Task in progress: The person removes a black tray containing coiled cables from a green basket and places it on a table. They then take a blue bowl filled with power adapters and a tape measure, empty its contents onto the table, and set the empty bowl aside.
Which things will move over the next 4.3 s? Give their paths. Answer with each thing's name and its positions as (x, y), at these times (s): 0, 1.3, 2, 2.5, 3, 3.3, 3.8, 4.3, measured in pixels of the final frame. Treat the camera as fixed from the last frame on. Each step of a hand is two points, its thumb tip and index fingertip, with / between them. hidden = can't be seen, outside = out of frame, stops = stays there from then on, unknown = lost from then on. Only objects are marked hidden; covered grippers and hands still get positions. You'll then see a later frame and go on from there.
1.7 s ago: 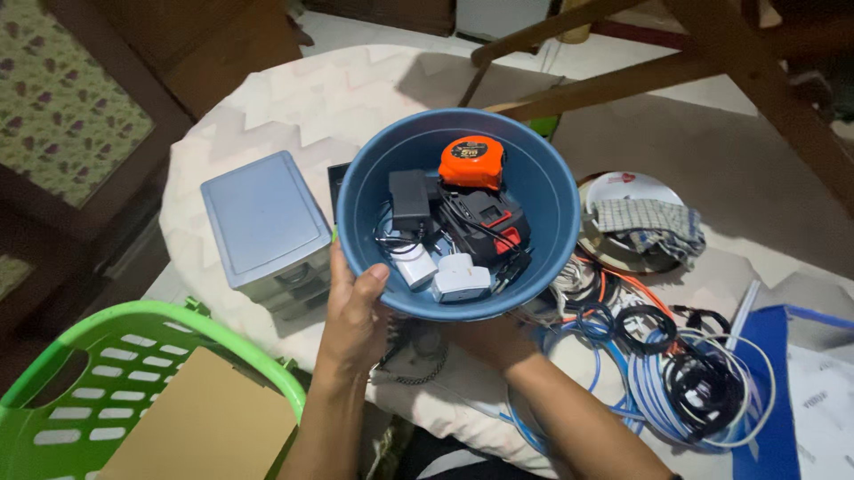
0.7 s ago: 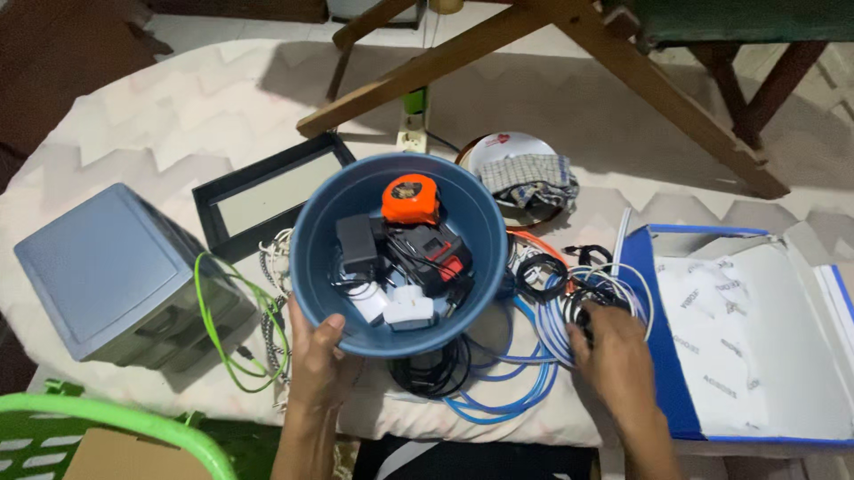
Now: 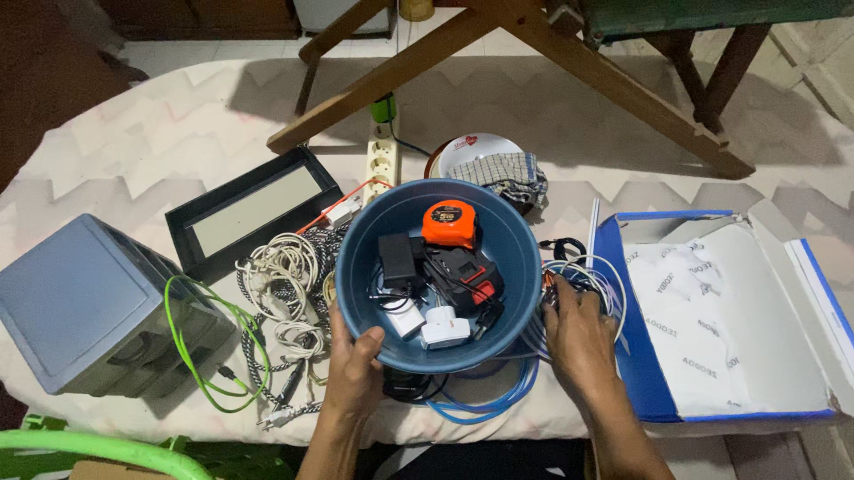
blue plastic bowl: (438, 276) (371, 276) (410, 315) (415, 315) (408, 315) (346, 312) (296, 330) (372, 316)
orange tape measure: (450, 224) (450, 224) (414, 258) (412, 262) (406, 259) (441, 207) (403, 258) hidden
coiled black cable: (558, 288) (482, 361) stops
left hand: (377, 332)/(357, 285) (319, 346)/(300, 308) (359, 385)/(338, 336) (361, 383)/(338, 332) (355, 381)/(329, 332) (289, 393)/(263, 349) (234, 424)/(213, 377) (321, 390)/(297, 341)
right hand: (545, 309)/(558, 275) (523, 343)/(524, 326) (427, 297)/(437, 251) (414, 289)/(430, 243) (407, 284)/(421, 233) (435, 235)/(460, 182) (404, 280)/(415, 236) (413, 284)/(407, 255)

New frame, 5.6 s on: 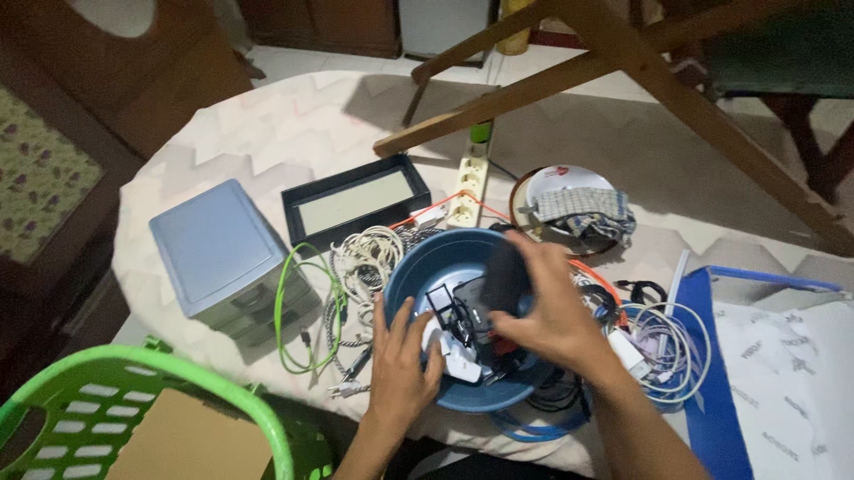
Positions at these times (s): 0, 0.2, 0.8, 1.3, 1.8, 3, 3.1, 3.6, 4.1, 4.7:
blue plastic bowl: (470, 320) (471, 318) (476, 316) (483, 318) (487, 319) (463, 291) (461, 282) (443, 258) (432, 253) (448, 259)
black power adapter with cord: (503, 276) (605, 275) (599, 312) (576, 294) stops
black and red battery pack: (478, 317) (478, 317) (478, 317) (495, 306) (495, 301) (573, 304) (581, 309) (569, 315) (528, 335) hidden
bulky white plug adapter: (460, 363) (460, 363) (460, 363) (460, 363) (460, 363) (460, 363) (460, 363) (460, 363) (460, 363) (439, 307)
left hand: (435, 342)/(427, 312) (438, 345)/(426, 311) (439, 334)/(433, 310) (451, 339)/(445, 318) (455, 340)/(450, 316) (397, 320)/(386, 280) (395, 307)/(382, 265) (384, 289)/(365, 250) (375, 289)/(351, 252) (387, 296)/(366, 255)
right hand: (500, 321)/(512, 236) (579, 316)/(622, 233) (579, 335)/(635, 287) (490, 331)/(506, 284) (479, 334)/(501, 276) (557, 334)/(603, 266) (565, 336)/(613, 268) (555, 345)/(604, 286) (513, 359)/(550, 303) (457, 327)/(453, 286)

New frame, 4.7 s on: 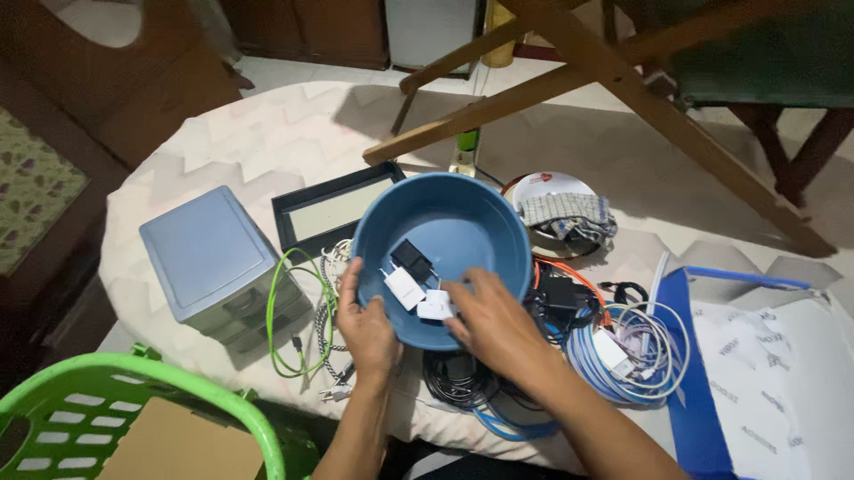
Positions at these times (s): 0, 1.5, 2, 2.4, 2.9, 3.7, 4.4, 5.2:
blue plastic bowl: (442, 261) (425, 261) (423, 264) (432, 272) (433, 274) (435, 275) (437, 257) (491, 232)
bulky white plug adapter: (434, 305) (456, 362) stops
small white charger: (404, 287) (404, 287) (404, 287) (404, 287) (404, 287) (393, 304) (442, 272) (609, 322)
small black charger: (412, 260) (412, 260) (412, 260) (403, 290) (405, 297) (397, 300) (460, 276) (640, 333)
left hand: (381, 298)/(361, 257) (362, 301)/(347, 265) (364, 309)/(346, 271) (368, 313)/(354, 275) (370, 314)/(355, 277) (373, 316)/(356, 278) (372, 301)/(353, 260) (423, 268)/(406, 228)
right hand: (450, 327)/(447, 287) (457, 313)/(456, 296) (452, 318)/(444, 283) (444, 293)/(439, 275) (438, 323)/(412, 282) (402, 321)/(410, 290) (447, 295)/(460, 265) (601, 337)/(622, 328)

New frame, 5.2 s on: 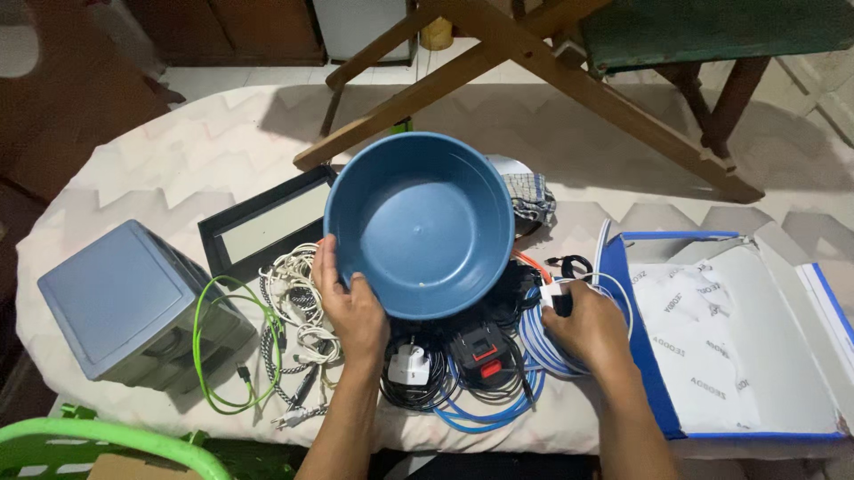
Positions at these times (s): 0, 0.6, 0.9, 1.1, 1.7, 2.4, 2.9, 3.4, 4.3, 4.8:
blue plastic bowl: (419, 225) (357, 211) (357, 211) (344, 211) (315, 224) (327, 241) (406, 269) (486, 239) (576, 195) (588, 191)
small white charger: (550, 293) hidden hidden hidden (458, 266) stops
small black charger: (562, 304) (456, 270) (457, 266) (433, 287) hidden hidden hidden hidden hidden hidden
stack of plates with spoons: (516, 191) (516, 191) (516, 191) (516, 191) (516, 191) (516, 191) (516, 191) (504, 191) (480, 192) (488, 197)
left hand: (355, 273)/(331, 236) (299, 283)/(262, 251) (299, 285)/(259, 254) (285, 285)/(243, 255) (254, 305)/(205, 274) (262, 317)/(220, 287) (322, 329)/(292, 290) (418, 257)/(402, 216) (459, 207)/(456, 204) (455, 213)/(457, 228)
right hand: (546, 309)/(565, 296) (460, 292)/(469, 266) (452, 280)/(460, 250) (427, 302)/(443, 268) (387, 331)/(384, 313) (389, 343)/(393, 332) (470, 293)/(476, 268) (556, 279)/(571, 244) (625, 243)/(616, 225) (629, 242)/(621, 220)

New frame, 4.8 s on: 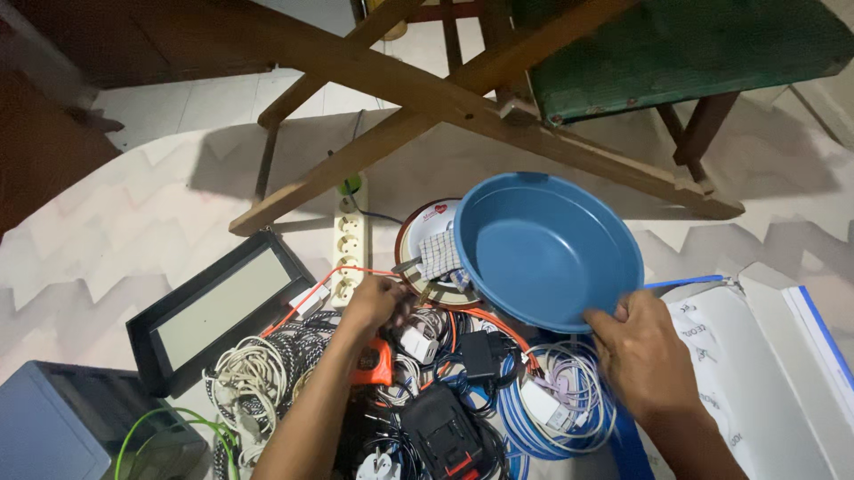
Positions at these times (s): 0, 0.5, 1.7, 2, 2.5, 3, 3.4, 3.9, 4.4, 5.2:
blue plastic bowl: (548, 252) (555, 236) (567, 225) (564, 224) (571, 230) stops
left hand: (405, 286)/(409, 301) (407, 277)/(411, 278) (390, 267)/(391, 271) (390, 266)/(391, 274) (389, 282)/(382, 282) (402, 350)/(382, 368) (379, 433)/(390, 414) (367, 475)/(367, 458) outside/(359, 475) (387, 436)/(378, 420)
right hand: (597, 344)/(586, 316) (589, 318)/(582, 297) (570, 283)/(569, 281) (561, 285)/(560, 279) (552, 307)/(558, 276) (515, 400)/(543, 406) (521, 450)/(505, 412) (490, 476)/(509, 479) (488, 479)/(483, 452) (452, 289)/(443, 259)

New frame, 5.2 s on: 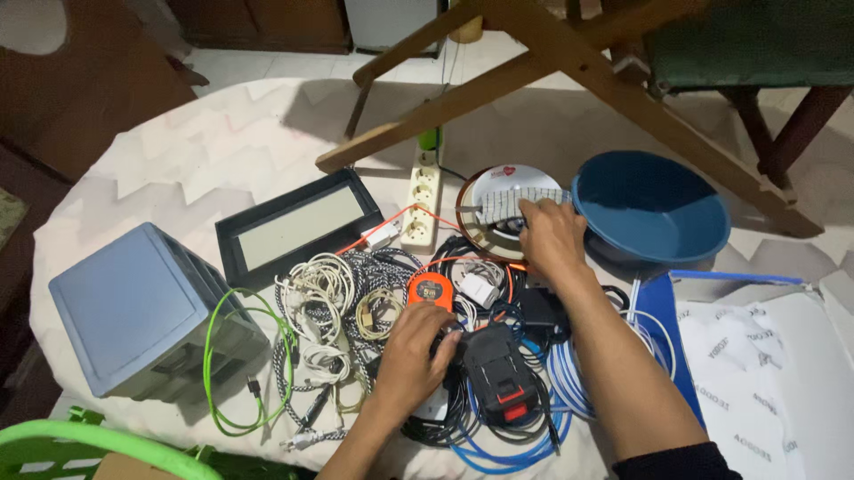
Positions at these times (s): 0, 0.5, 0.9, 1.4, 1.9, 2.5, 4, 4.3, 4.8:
checkered cloth: (523, 208) (526, 198) (538, 227) (491, 318) (476, 341) (532, 331) (624, 340) (574, 345) (602, 348)
left hand: (456, 337)/(451, 320) (464, 325)/(459, 308) (489, 288)/(455, 233) (489, 394)/(502, 345) (470, 359)/(482, 330) (502, 392)/(493, 347) (584, 385)/(560, 310) (578, 380)/(548, 314) (586, 385)/(564, 304)
right hand: (526, 235)/(522, 205) (567, 195)/(561, 175) (608, 255)/(604, 222) (516, 383)/(516, 352) (533, 391)/(553, 327) (560, 394)/(567, 341) (661, 390)/(660, 359) (612, 390)/(642, 346) (628, 386)/(661, 345)

